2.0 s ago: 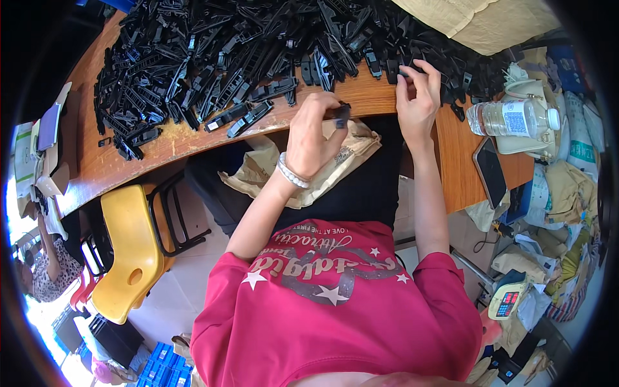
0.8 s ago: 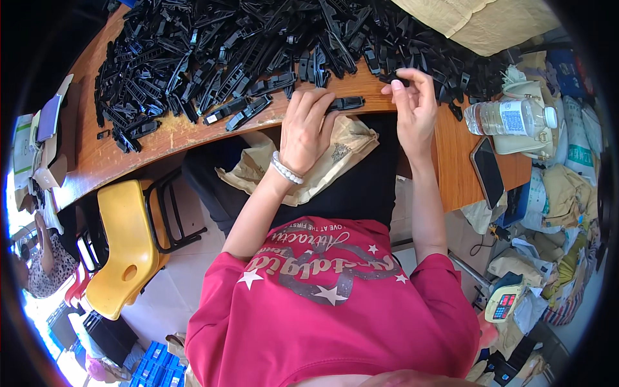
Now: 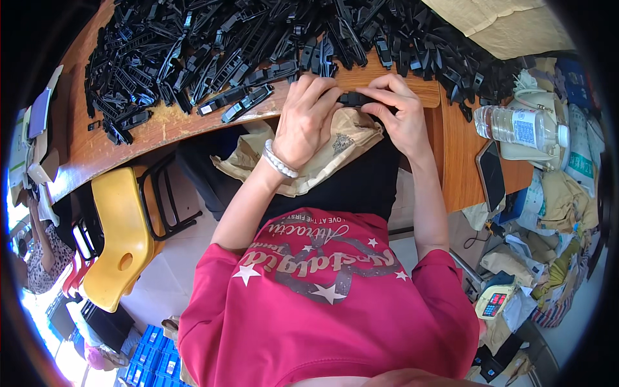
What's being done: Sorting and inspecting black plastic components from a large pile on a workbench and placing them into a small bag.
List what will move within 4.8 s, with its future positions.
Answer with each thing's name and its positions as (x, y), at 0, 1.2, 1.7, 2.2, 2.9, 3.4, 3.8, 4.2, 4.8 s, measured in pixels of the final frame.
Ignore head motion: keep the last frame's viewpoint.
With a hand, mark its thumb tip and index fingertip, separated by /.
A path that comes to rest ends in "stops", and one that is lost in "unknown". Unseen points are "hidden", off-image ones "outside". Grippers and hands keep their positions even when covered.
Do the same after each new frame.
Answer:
long black plastic base: (327, 58) (359, 90) (360, 87) (363, 99) hidden hidden hidden hidden hidden
small black plastic cap: hidden (400, 63) (378, 96) (381, 108) hidden hidden hidden hidden hidden
black plastic clip piece: hidden hidden hidden hidden (313, 67) (333, 74) (348, 79) (365, 83) (411, 129)
left hand: (337, 108)/(340, 92) (345, 92)/(354, 74) (347, 90)/(349, 72) (323, 99)/(328, 81) outside (323, 130)/(340, 117) (328, 55)/(329, 25) (326, 56)/(325, 35) (398, 159)/(413, 137)
right hand: (365, 108)/(360, 89) (394, 65)/(406, 58) (377, 107)/(384, 90) (376, 119)/(378, 104) (327, 74)/(310, 55) (325, 82)/(322, 64) (345, 86)/(346, 63) (358, 85)/(367, 64) (422, 113)/(410, 92)

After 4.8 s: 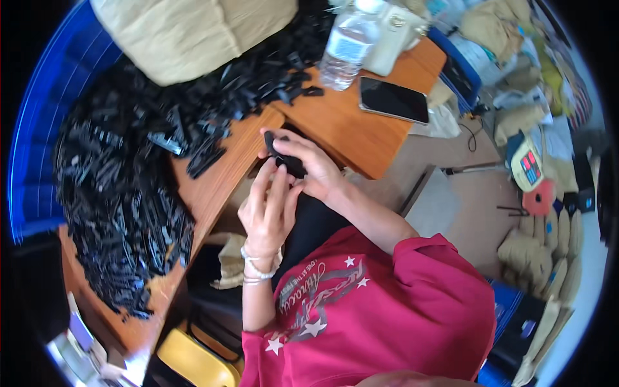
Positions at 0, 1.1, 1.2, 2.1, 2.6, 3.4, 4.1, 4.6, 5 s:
black plastic clip piece: (282, 158) (426, 62) stops
long black plastic base: (205, 161) (205, 161) (205, 161) (207, 179) (212, 192) (199, 195) (206, 191) (218, 180) (218, 176)
small black plastic cap: hidden hidden hidden (251, 103) (252, 107) (248, 123) (247, 123) (252, 150) (253, 150)
left hand: (297, 186)/(283, 166) (225, 206)/(218, 198) (215, 193)/(208, 186) (226, 177)/(215, 172) (235, 185)/(219, 180) (235, 202)/(220, 192) (224, 194)/(213, 180) (233, 180)/(223, 170) (235, 182)/(225, 172)
right hand: (283, 136)/(266, 130) (462, 58)/(458, 56) (417, 69)/(412, 69) (253, 108)/(246, 97) (260, 113)/(248, 99) (245, 131)/(242, 113) (248, 128)/(240, 117) (254, 156)/(243, 145) (255, 156)/(247, 146)

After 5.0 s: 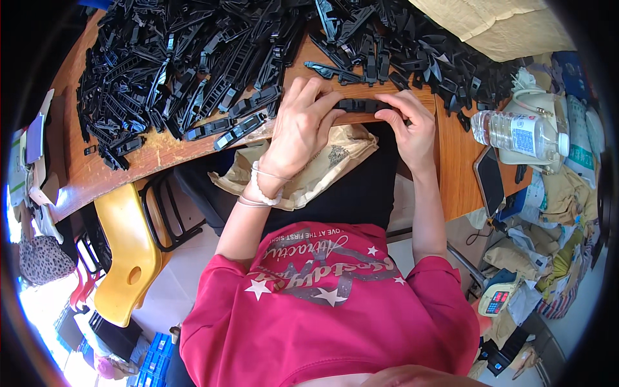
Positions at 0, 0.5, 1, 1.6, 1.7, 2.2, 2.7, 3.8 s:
small black plastic cap: (379, 105) (362, 109) hidden hidden hidden hidden hidden hidden
long black plastic base: (332, 72) (332, 72) (358, 96) (360, 105) (355, 104) (357, 96) (357, 99) (352, 102)
small black plastic cap: hidden hidden hidden (361, 76) (356, 80) (384, 68) (384, 89) (366, 103)
left hand: (337, 114)/(340, 98) (347, 121)/(348, 98) (343, 109)/(350, 89) (347, 110)/(351, 86) (342, 112)/(349, 90) (338, 105)/(345, 89) (342, 103)/(341, 90) (343, 111)/(346, 97)
right hand: (376, 111)/(378, 97) (366, 116)/(366, 103) (393, 85)/(400, 77) (374, 80)/(372, 66) (366, 85)/(359, 69) (382, 80)/(383, 60) (389, 90)/(374, 76) (363, 113)/(367, 97)

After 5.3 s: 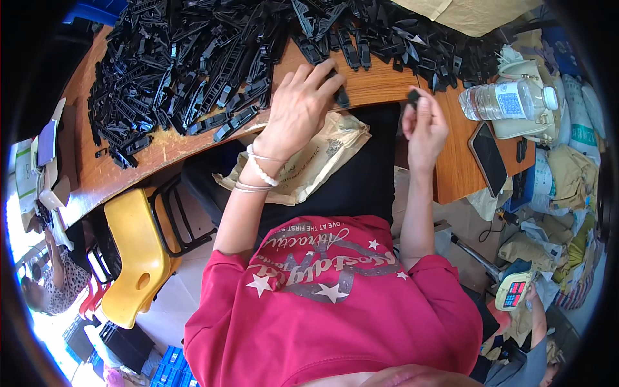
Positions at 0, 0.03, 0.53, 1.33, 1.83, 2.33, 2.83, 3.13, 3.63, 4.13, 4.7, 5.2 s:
long black plastic base: (339, 91) (341, 91) (343, 87) (303, 162) hidden hidden hidden hidden hidden hidden hidden hidden
small black plastic cap: (413, 98) (404, 96) (361, 92) hidden hidden hidden hidden hidden hidden hidden hidden hidden
long black plastic base: (306, 48) (306, 48) (306, 48) (324, 70) (336, 83) (341, 83) (341, 88) (344, 87) (343, 86) (345, 90) hidden hidden
small black plastic cap: hidden hidden hidden hidden hidden hidden (382, 65) (378, 68) (390, 87) (368, 92) hidden hidden
long black plastic base: hidden hidden hidden hidden (345, 52) (345, 52) (345, 52) (345, 52) (345, 52) (345, 52) (345, 52) (334, 68)
small black plastic cap: hidden hidden hidden hidden hidden hidden (365, 76) (365, 76) (365, 76) (365, 76) (374, 70) (382, 69)
left hand: (320, 97)/(339, 76) (325, 96)/(341, 75) (330, 92)/(332, 74) (304, 65)/(306, 47) (329, 92)/(331, 73) (336, 91)/(333, 72) (330, 90)/(327, 73) (334, 90)/(331, 75) (333, 91)/(330, 78) (332, 95)/(333, 81) (336, 70)/(341, 54) (340, 79)/(327, 65)
right hand: (419, 99)/(409, 88) (410, 97)/(403, 84) (358, 103)/(365, 85) (366, 107)/(363, 95) (392, 75)/(395, 71) (382, 69)/(387, 67) (381, 73)/(389, 64) (375, 63)/(390, 64) (387, 93)/(395, 84) (368, 98)/(368, 82) (376, 82)/(374, 74) (387, 74)/(387, 63)

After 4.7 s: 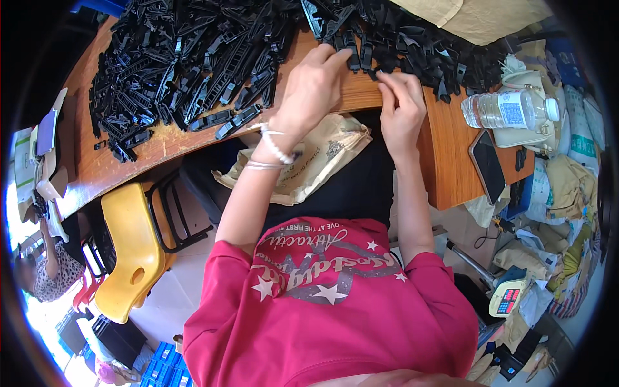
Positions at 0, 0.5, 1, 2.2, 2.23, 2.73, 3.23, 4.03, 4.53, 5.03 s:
long black plastic base: (352, 55) (340, 70) (341, 94) hidden hidden hidden hidden hidden hidden hidden
small black plastic cap: (378, 74) (387, 73) (366, 93) hidden hidden hidden hidden hidden hidden hidden
long black plastic base: (367, 53) (367, 53) (367, 53) (356, 95) (357, 97) (352, 97) (306, 144) hidden hidden hidden
small black plastic cap: hidden hidden (380, 68) (382, 79) (377, 83) (374, 101) hidden hidden hidden hidden
long black plastic base: hidden hidden hidden (333, 47) (333, 47) (333, 47) (338, 62) (348, 87) (347, 89) (350, 91)
small black plastic cap: hidden hidden hidden hidden hidden hidden hidden (381, 70) (369, 96) (377, 95)
left hand: (341, 72)/(346, 56) (344, 81)/(332, 67) (328, 101)/(330, 87) (339, 101)/(347, 85) (338, 102)/(346, 86) (336, 102)/(337, 91) (348, 81)/(342, 55) (338, 94)/(349, 77) (332, 90)/(337, 76) (333, 92)/(340, 77)
right hand: (379, 86)/(379, 78) (392, 79)/(392, 67) (365, 101)/(363, 86) (381, 86)/(378, 73) (379, 89)/(377, 74) (373, 109)/(375, 94) (371, 93)/(369, 85) (389, 69)/(385, 62) (363, 106)/(367, 88) (373, 103)/(377, 87)

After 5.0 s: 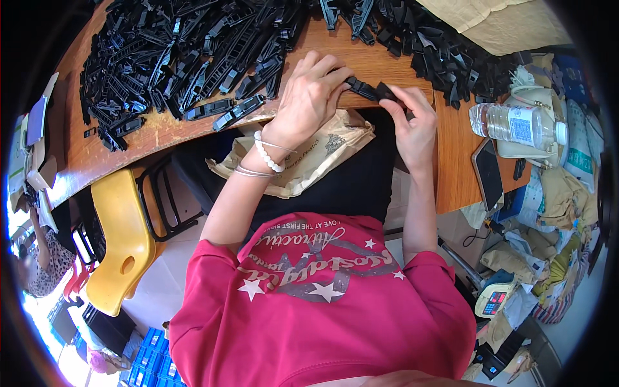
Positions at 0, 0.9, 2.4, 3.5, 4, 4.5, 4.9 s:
small black plastic cap: hidden (392, 43) (374, 93) hidden hidden hidden hidden
long black plastic base: hidden (364, 9) (363, 60) (353, 72) (359, 76) (357, 71) (359, 113)
small black plastic cap: hidden hidden hidden (383, 45) (379, 88) (371, 76) (379, 119)
long black plastic base: hidden hidden (317, 42) (317, 42) (317, 42) (317, 42) (327, 71)
left hand: (340, 86)/(349, 71) (361, 30)/(346, 20) (335, 90)/(336, 79) (343, 79)/(355, 63) (348, 77)/(349, 60) (346, 77)/(352, 65) (320, 75)/(326, 53)
right hand: (381, 101)/(387, 85) (396, 56)/(393, 38) (374, 101)/(373, 82) (376, 43)/(391, 38) (371, 94)/(382, 81) (361, 81)/(371, 73) (375, 125)/(377, 105)

